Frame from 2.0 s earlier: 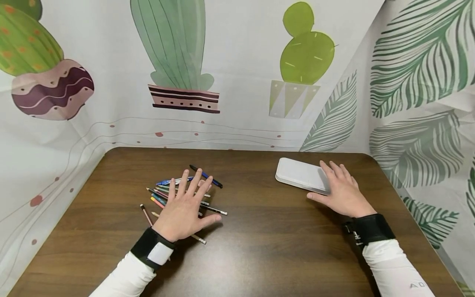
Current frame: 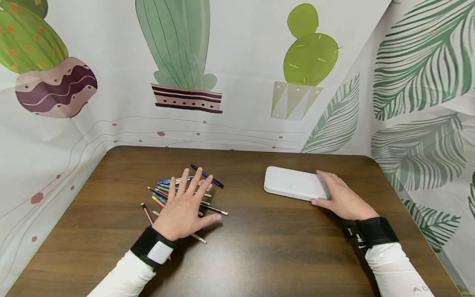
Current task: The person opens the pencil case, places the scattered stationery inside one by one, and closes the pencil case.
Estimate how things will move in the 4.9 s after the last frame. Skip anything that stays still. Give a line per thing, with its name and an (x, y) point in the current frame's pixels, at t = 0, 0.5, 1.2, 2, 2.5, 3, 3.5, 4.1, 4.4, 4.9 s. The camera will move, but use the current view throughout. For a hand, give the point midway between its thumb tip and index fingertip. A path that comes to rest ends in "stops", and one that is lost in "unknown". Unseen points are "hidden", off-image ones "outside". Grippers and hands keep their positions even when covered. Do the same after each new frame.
white pencil case: (297, 184) (289, 189) (280, 194) (268, 200) stops
right hand: (311, 185) (303, 189) (294, 193) (282, 200) stops

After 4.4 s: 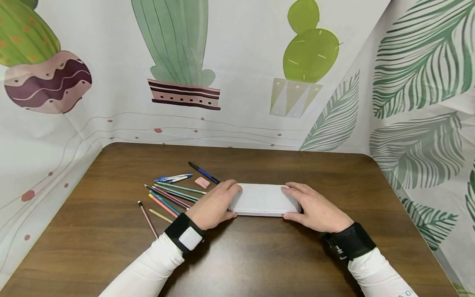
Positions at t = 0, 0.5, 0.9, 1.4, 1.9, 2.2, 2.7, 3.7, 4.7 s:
white pencil case: (263, 200) (264, 200) (264, 200) (265, 200) (266, 199) (265, 199) (266, 195) (266, 191) (267, 188)
left hand: (236, 203) (235, 203) (235, 202) (235, 199) (235, 195) (232, 192) (231, 196) (234, 207) (232, 210)
right hand: (279, 202) (280, 201) (281, 199) (283, 194) (288, 188) (290, 184) (294, 178) (295, 172) (293, 171)

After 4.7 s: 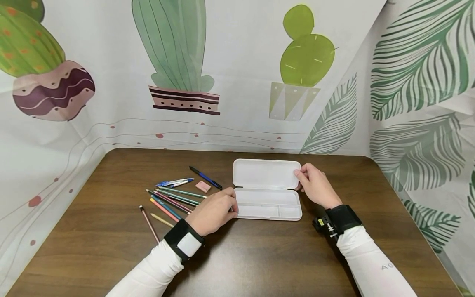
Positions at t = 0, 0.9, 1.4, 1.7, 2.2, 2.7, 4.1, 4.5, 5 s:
pink and dark red pencil: (154, 233) (154, 233) (154, 233) (154, 233) (154, 233) (154, 233) (154, 233) (152, 242) (154, 238)
left hand: (233, 214) (233, 214) (233, 214) (233, 214) (233, 211) (231, 203) (160, 215) (155, 227) (143, 232)
right hand: (293, 174) (291, 175) (290, 176) (291, 176) (292, 176) (297, 181) (295, 201) stops

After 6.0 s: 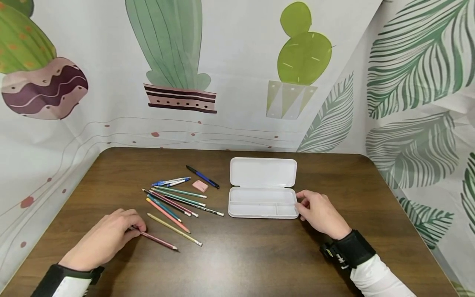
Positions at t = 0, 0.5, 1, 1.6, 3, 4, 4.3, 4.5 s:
pink and dark red pencil: (154, 238) (158, 231) (171, 218) (181, 205) (210, 191) (236, 187) (242, 186) (246, 186)
left hand: (139, 234) (143, 228) (154, 217) (164, 204) (196, 193) (217, 188) (224, 187) (228, 187)

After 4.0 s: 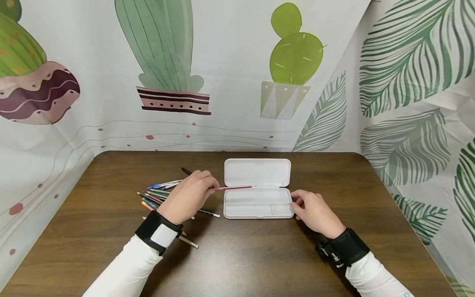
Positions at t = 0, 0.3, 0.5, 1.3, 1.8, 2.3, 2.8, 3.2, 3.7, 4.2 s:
pink and dark red pencil: (231, 188) (237, 187) (241, 187) (258, 188) (262, 192) (259, 194) stops
left hand: (213, 190) (219, 188) (223, 188) (243, 188) (247, 191) (246, 192) (244, 192) (239, 188) (225, 192) (203, 200)

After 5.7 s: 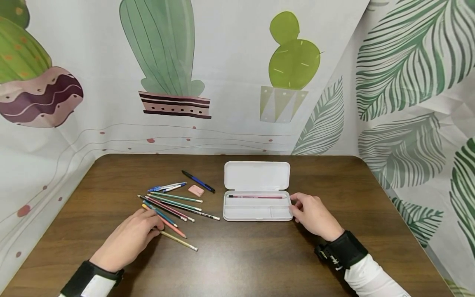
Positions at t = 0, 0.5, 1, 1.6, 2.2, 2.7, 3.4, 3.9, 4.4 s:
yellow pencil: (171, 236) (172, 237) (175, 235) (179, 231) (190, 222) (196, 216) (203, 206) (199, 204) (202, 203)
left hand: (158, 231) (158, 232) (160, 230) (163, 227) (171, 219) (176, 215) (182, 207) stops

